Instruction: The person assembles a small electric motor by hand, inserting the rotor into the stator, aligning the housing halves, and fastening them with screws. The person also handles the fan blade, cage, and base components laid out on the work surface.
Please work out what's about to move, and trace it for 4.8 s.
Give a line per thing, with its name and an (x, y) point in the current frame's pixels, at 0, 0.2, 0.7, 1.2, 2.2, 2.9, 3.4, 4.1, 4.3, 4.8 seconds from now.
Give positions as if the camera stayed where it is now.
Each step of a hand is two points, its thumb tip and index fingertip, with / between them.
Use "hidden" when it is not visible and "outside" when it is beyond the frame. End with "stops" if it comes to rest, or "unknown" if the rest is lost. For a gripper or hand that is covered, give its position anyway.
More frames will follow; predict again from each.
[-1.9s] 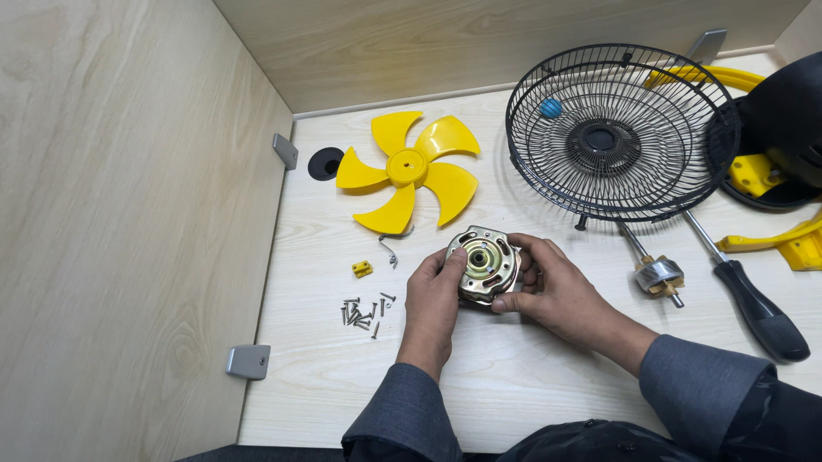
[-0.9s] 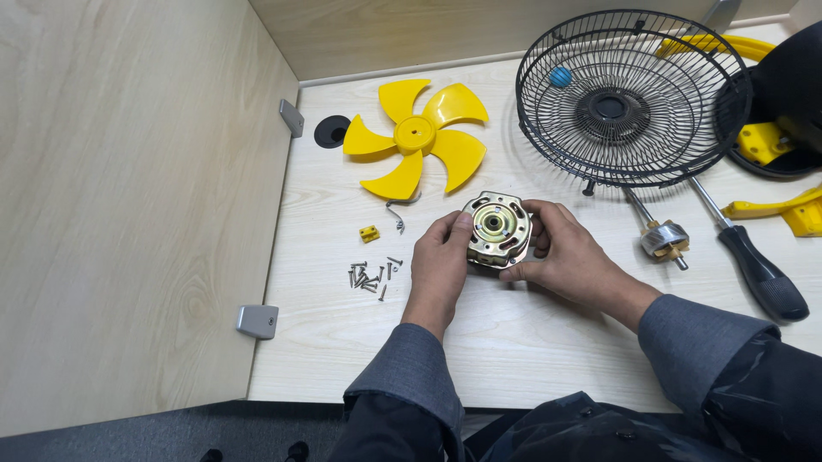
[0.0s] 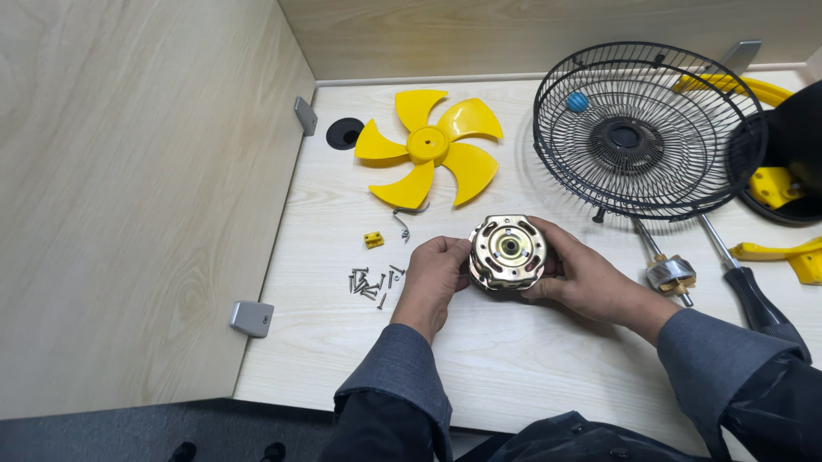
metal electric motor housing: (507, 253) (506, 252) (502, 243) (501, 238) (496, 263) (494, 266) (498, 257) (518, 236) (514, 237) (506, 251)
left hand: (466, 243)/(476, 251) (466, 240)/(476, 250) (462, 226)/(471, 237) (464, 224)/(473, 235) (454, 252)/(456, 258) (453, 251)/(458, 258) (454, 241)/(461, 254) (480, 218)/(483, 229) (475, 220)/(478, 230) (465, 234)/(472, 238)
right hand: (523, 296)/(522, 219) (520, 293)/(518, 217) (517, 279)/(516, 208) (520, 277)/(517, 205) (509, 310)/(515, 234) (494, 306)/(517, 237) (495, 296)/(521, 228) (517, 275)/(535, 209) (520, 276)/(531, 212) (524, 291)/(515, 214)

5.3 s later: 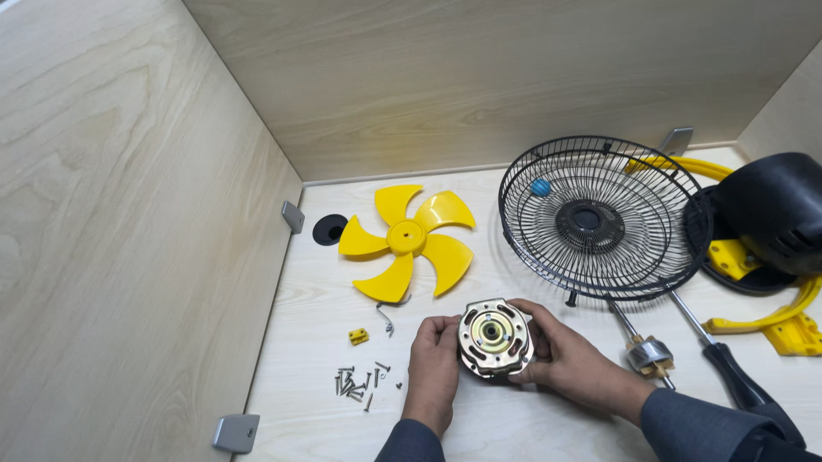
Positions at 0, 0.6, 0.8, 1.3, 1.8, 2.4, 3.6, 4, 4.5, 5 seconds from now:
metal electric motor housing: (495, 339) (500, 340) (498, 340) (501, 340) (506, 346) (500, 340) (498, 338) (496, 337) (480, 320) (480, 319)
left hand: (454, 321)/(465, 324) (458, 325)/(470, 317) (459, 322)/(471, 316) (486, 382)/(445, 290) (506, 393)/(514, 298) (502, 386)/(499, 295) (504, 389)/(485, 294) (505, 388)/(485, 293) (506, 354)/(440, 285) (511, 354)/(442, 284)
right hand: (512, 378)/(502, 304) (527, 377)/(516, 301) (518, 381)/(510, 301) (517, 382)/(519, 298) (550, 346)/(535, 328) (551, 341)/(540, 338) (543, 345)/(535, 346) (549, 346)/(539, 347) (536, 343)/(526, 337) (524, 331)/(511, 329)

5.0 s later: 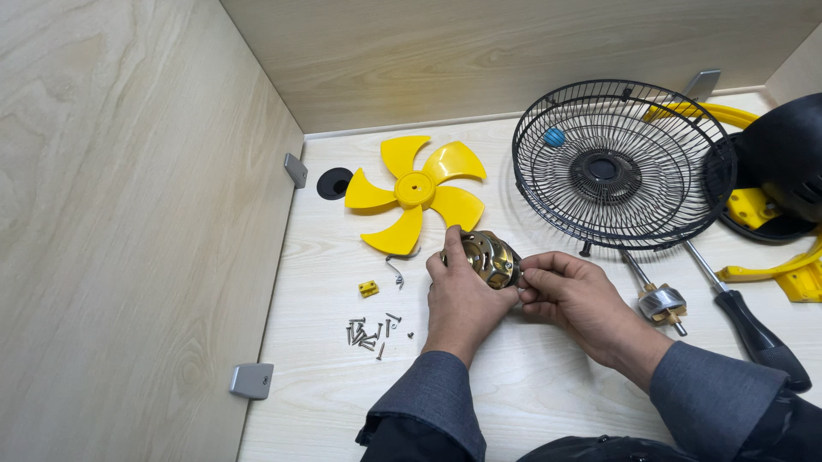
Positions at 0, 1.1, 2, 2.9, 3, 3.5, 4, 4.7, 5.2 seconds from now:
left hand: (521, 293)/(451, 227) (519, 297)/(452, 229) (501, 292)/(464, 265) (499, 287)/(481, 275) (503, 288)/(469, 266) (496, 280)/(472, 272) (499, 282)/(468, 268) (502, 286)/(467, 267) (492, 284)/(455, 264)
right hand: (533, 272)/(519, 272) (512, 267)/(516, 262) (493, 286)/(524, 263) (494, 286)/(525, 264) (494, 284)/(524, 265) (549, 277)/(540, 260) (543, 262)/(538, 265) (531, 253)/(516, 249) (517, 255)/(503, 247)

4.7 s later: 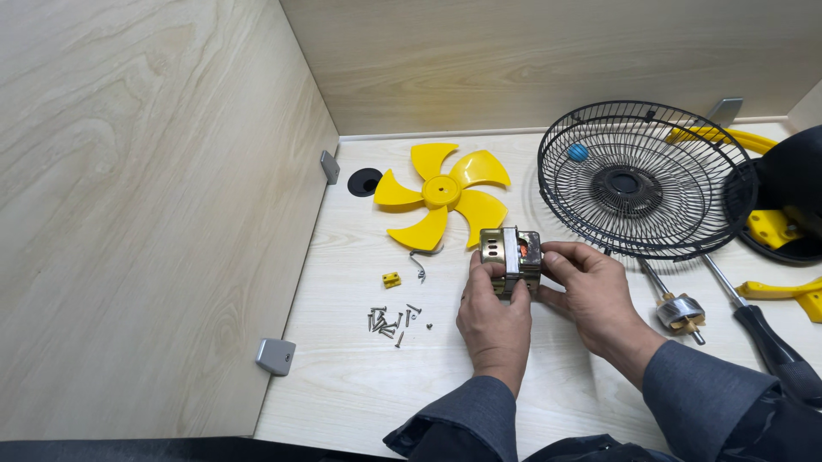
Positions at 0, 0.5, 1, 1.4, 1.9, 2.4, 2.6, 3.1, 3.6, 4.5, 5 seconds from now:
left hand: (522, 285)/(490, 265) (514, 281)/(478, 261) (516, 272)/(469, 235) (505, 277)/(484, 227) (510, 286)/(506, 221) (517, 282)/(501, 222) (516, 281)/(497, 222) (519, 276)/(498, 221) stops
right hand: (552, 255)/(538, 252) (539, 257)/(526, 249) (543, 249)/(523, 240) (545, 247)/(525, 238) (543, 244)/(523, 236) (548, 253)/(540, 251) (538, 261)/(535, 257) (534, 258)/(527, 260) (531, 259)/(532, 265) (545, 260)/(535, 266) (542, 260)/(533, 265)

